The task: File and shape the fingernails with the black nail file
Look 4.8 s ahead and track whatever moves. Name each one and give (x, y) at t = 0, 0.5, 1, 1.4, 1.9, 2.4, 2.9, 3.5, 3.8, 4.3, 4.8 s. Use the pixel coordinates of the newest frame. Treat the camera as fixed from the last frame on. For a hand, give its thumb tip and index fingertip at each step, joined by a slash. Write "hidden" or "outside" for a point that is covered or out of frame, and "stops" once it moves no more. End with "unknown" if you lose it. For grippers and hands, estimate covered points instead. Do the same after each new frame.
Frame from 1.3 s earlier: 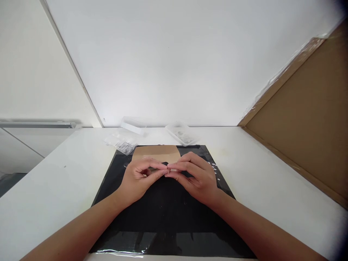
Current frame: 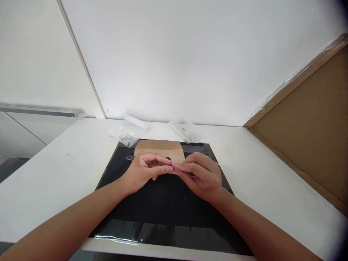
small translucent nail tip: (175, 167) (174, 166) (175, 167) (173, 166) hidden hidden hidden hidden (179, 166) (199, 151) (198, 152)
left hand: (173, 169)/(173, 164) (172, 169)/(170, 164) (171, 168)/(171, 165) (169, 168)/(170, 163) (169, 170)/(174, 168) (172, 173)/(175, 169) (172, 173)/(175, 172) (169, 172)/(172, 172) (169, 171)/(171, 171) (170, 184)/(173, 183) (170, 187)/(172, 188)
right hand: (175, 167)/(175, 166) (174, 166)/(175, 166) (173, 167)/(174, 165) (181, 159)/(172, 162) (177, 165)/(166, 171) (172, 171)/(167, 173) (172, 172)/(170, 176) (172, 169)/(169, 173) (178, 162)/(175, 158) (203, 137)/(199, 141) (199, 144)/(198, 148)

